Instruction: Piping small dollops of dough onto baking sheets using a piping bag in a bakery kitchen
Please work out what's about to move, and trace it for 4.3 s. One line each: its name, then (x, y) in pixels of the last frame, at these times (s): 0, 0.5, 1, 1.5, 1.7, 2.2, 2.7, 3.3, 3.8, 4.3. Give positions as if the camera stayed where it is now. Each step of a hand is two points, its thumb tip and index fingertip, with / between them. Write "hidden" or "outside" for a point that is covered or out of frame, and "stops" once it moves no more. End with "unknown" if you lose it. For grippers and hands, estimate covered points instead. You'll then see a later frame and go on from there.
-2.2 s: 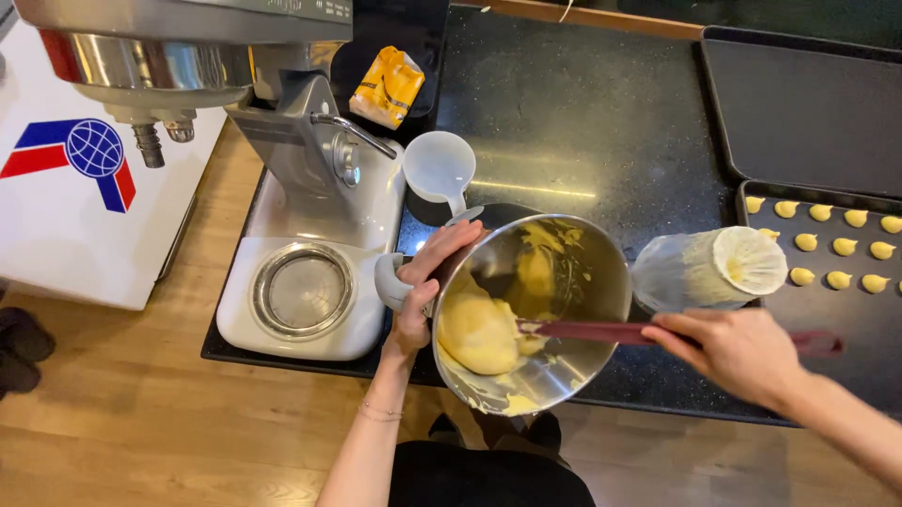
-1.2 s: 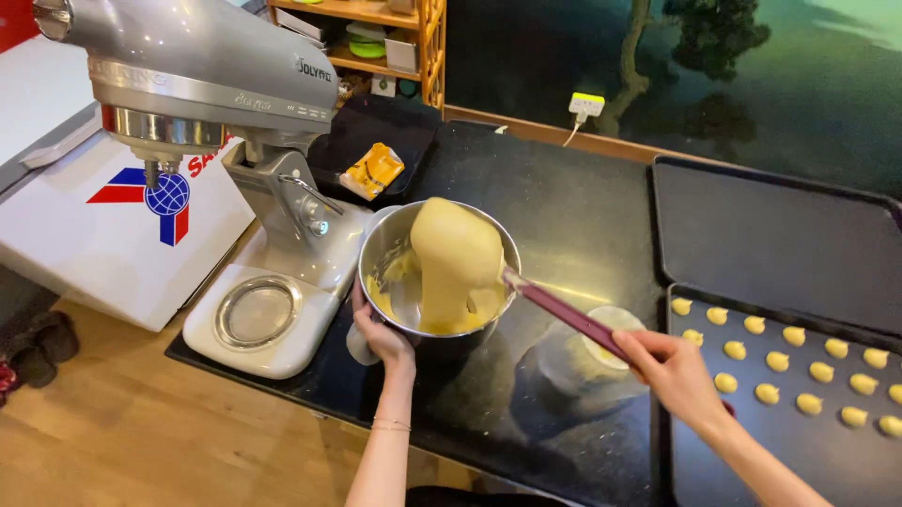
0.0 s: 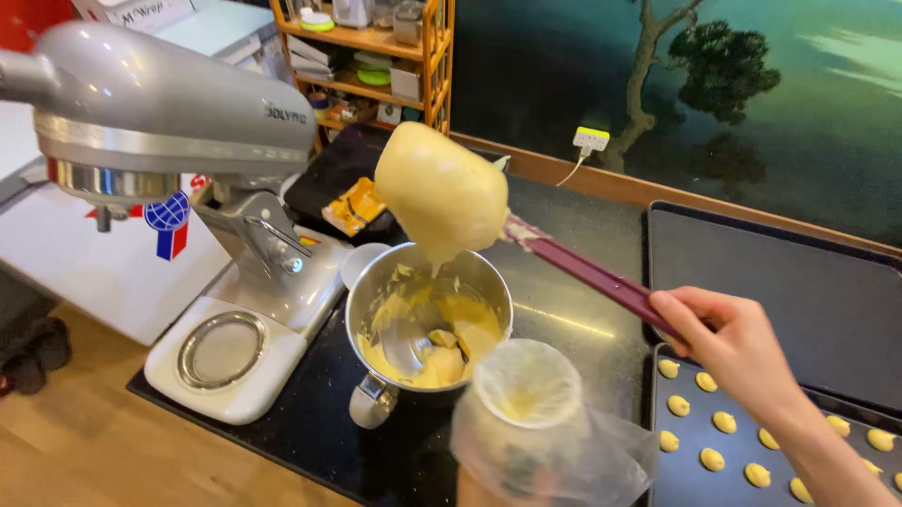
steel mixing bowl: (428, 318) (428, 318) (428, 318) (428, 318) (428, 318) (428, 318) (428, 318) (410, 307) (421, 309) (411, 307)
spatula with maroon handle: (575, 268) (639, 260) (697, 297) (797, 340) (823, 386) (688, 309) (521, 290) (513, 357) (472, 382) (528, 315)
clear plastic piping bag: (533, 415) (489, 312) (537, 254) (613, 270) (613, 288) (581, 408) (575, 409) (575, 409) (575, 409) (563, 415)
clear canister with green label: (521, 439) (472, 324) (523, 266) (596, 282) (592, 303) (567, 421) (560, 414) (560, 414) (560, 414) (540, 422)
left hand: (487, 407)/(542, 393) (503, 383)/(491, 325) (549, 331)/(532, 281) (616, 333)/(573, 275) (626, 350)/(563, 290) (591, 442)/(549, 379) (408, 431)/(364, 426) (361, 367)/(334, 375) (362, 381)/(334, 377) (568, 442)/(548, 380)
right hand: (659, 298)/(645, 326) (762, 333)/(751, 330) (840, 405)/(804, 384) outside outside (792, 363)/(791, 379) (521, 282)/(494, 277) (488, 343)/(495, 340) (490, 414)/(479, 416) (579, 380)/(566, 404)

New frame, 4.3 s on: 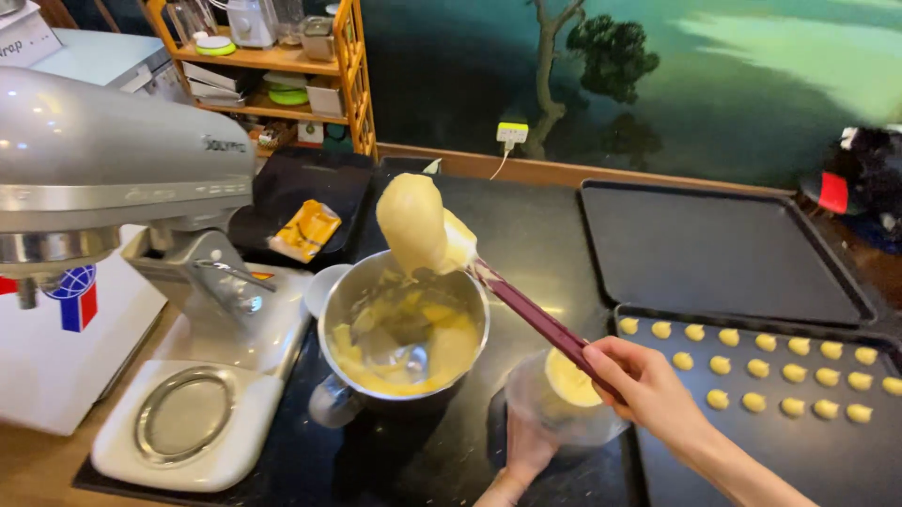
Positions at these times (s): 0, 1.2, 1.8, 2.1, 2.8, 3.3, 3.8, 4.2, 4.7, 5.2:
spatula with maroon handle: (519, 304) (743, 321) (671, 265) (482, 310) stops
clear plastic piping bag: (567, 389) (570, 325) (537, 366) (551, 403) (536, 413) (571, 379) (578, 310) (569, 303) (778, 286) outside
clear canister with green label: (552, 400) (595, 348) (554, 381) (579, 392) (553, 413) (609, 375) (609, 375) (570, 386) (510, 364) (510, 364)
left hand: (581, 411)/(549, 360) (616, 359)/(542, 325) (563, 398)/(496, 351) (587, 417)/(549, 366) (508, 450)/(508, 429) (546, 352)/(542, 329) (448, 349)/(457, 317) (596, 403)/(545, 362) (672, 424)/(609, 338) outside
right hand: (587, 351)/(578, 376) outside (793, 288)/(793, 323) (491, 290)/(505, 266) (573, 423)/(564, 423) (638, 370)/(611, 337) (675, 293)/(644, 273) (694, 265)/(645, 237) outside outside

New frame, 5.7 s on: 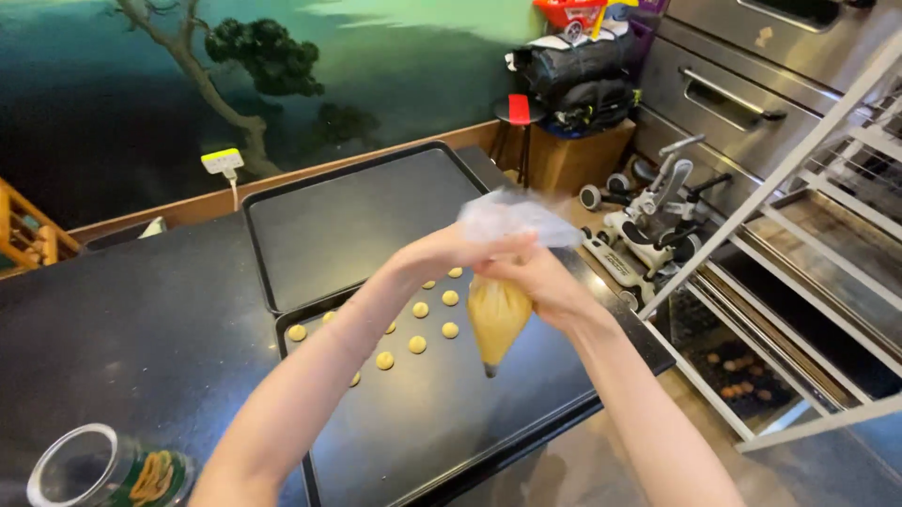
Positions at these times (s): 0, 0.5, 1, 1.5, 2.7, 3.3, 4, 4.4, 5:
clear plastic piping bag: (500, 293) (523, 257) (581, 222) (583, 259) (584, 271) (583, 264) (614, 254) (517, 306) (362, 404)
left hand: (539, 246)/(532, 235) (532, 177)/(528, 200) (606, 224)/(609, 221) (552, 276)/(567, 268) (558, 285)/(572, 277) (559, 281)/(564, 274) (596, 289)/(590, 277) (500, 339)/(504, 323) (341, 423)/(373, 398)
right hand: (478, 271)/(476, 250) (524, 209)/(501, 219) (574, 233)/(588, 214) (594, 237)/(588, 242) (595, 245)/(594, 256) (603, 238)/(598, 246) (646, 226)/(646, 234) (546, 277)/(537, 282) (367, 375)/(363, 392)

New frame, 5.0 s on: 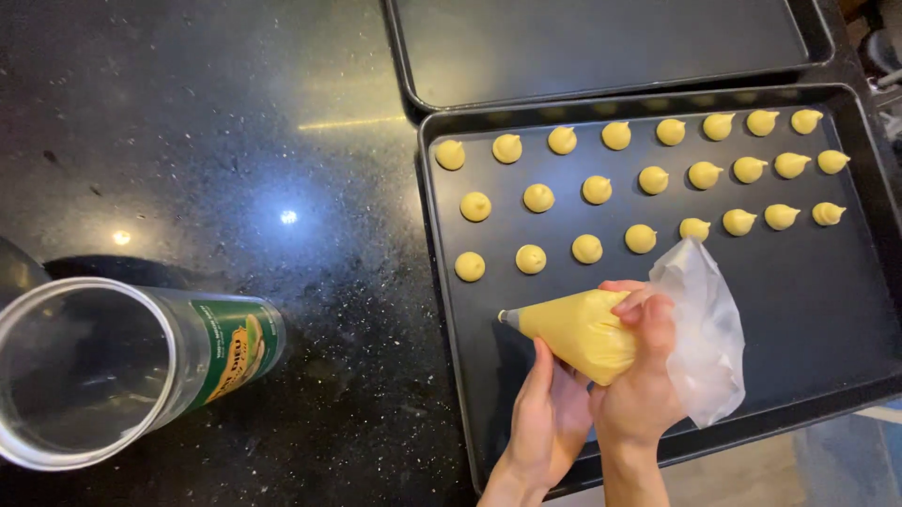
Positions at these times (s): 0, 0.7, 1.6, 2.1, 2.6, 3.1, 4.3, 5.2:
clear plastic piping bag: (599, 332) (606, 340) (624, 331) (675, 340) (677, 340) (678, 330) (748, 318) (766, 307)
left hand: (539, 340)/(586, 311) (544, 343)/(588, 319) (579, 359)/(601, 323) (603, 335)/(653, 310) (611, 330)/(667, 311) (605, 335)/(654, 308) (684, 314)/(736, 290) (697, 324)/(725, 294)
right hand: (661, 305)/(628, 326) (678, 305)/(646, 339) (719, 296)/(682, 322) (781, 324)/(724, 342) (786, 310)/(735, 347) (796, 303)/(741, 326) (873, 292)/(809, 319) outside/(833, 300)

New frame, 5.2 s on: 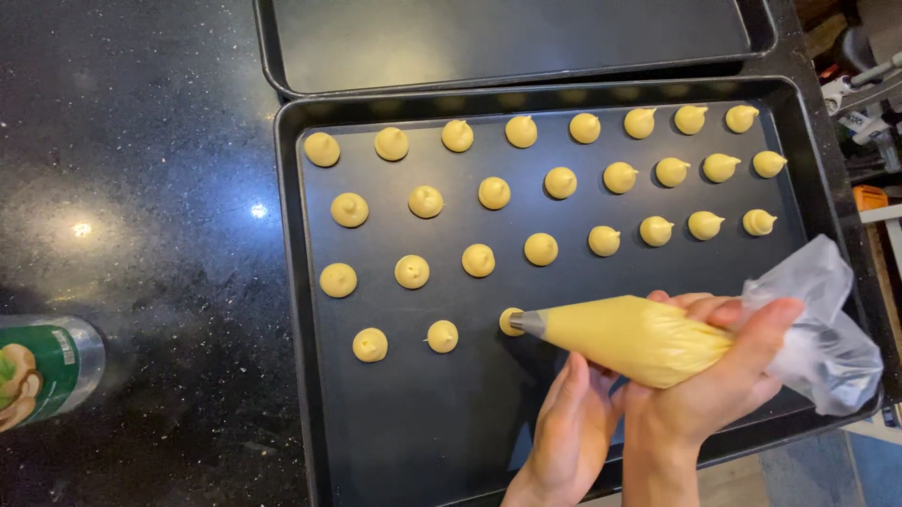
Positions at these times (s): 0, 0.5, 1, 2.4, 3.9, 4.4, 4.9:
clear plastic piping bag: (648, 339) (720, 340) (718, 331) (799, 319) (813, 306) (839, 312) (845, 315)
left hand: (577, 356)/(619, 319) (652, 356)/(674, 322) (650, 327)/(707, 304) (720, 330)/(748, 307) (751, 320)/(765, 292) (772, 310)/(815, 298) (774, 313)/(811, 303)
right hand: (792, 311)/(715, 335) outside/(810, 340) (849, 303)/(784, 334) outside/(900, 327) outside/(898, 304) outside outside

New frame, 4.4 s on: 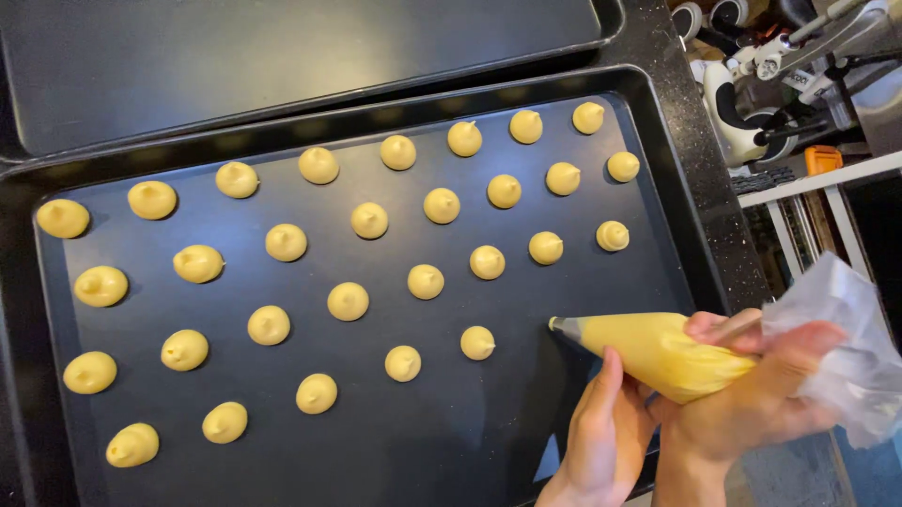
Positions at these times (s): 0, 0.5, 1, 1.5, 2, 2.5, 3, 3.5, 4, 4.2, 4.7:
clear plastic piping bag: (674, 353) (682, 356) (693, 336) (749, 333) (736, 335) (738, 330) (768, 320) (799, 305) (808, 314) (810, 313) (821, 298)
left hand: (611, 352)/(664, 330) (617, 352)/(665, 333) (631, 353)/(657, 317) (681, 344)/(707, 317) (668, 339)/(709, 320) (671, 340)/(707, 319) (699, 332)/(723, 315) (762, 320)/(782, 292) (763, 330)/(789, 309) (762, 329)/(785, 308) (785, 322)/(799, 287)
right hand: (830, 337)/(746, 365) (850, 326)/(851, 335) (879, 305)/(786, 327) outside/(861, 328) outside/(817, 341) outside/(828, 325) outside/(868, 313) outside/(898, 297) outside outside outside

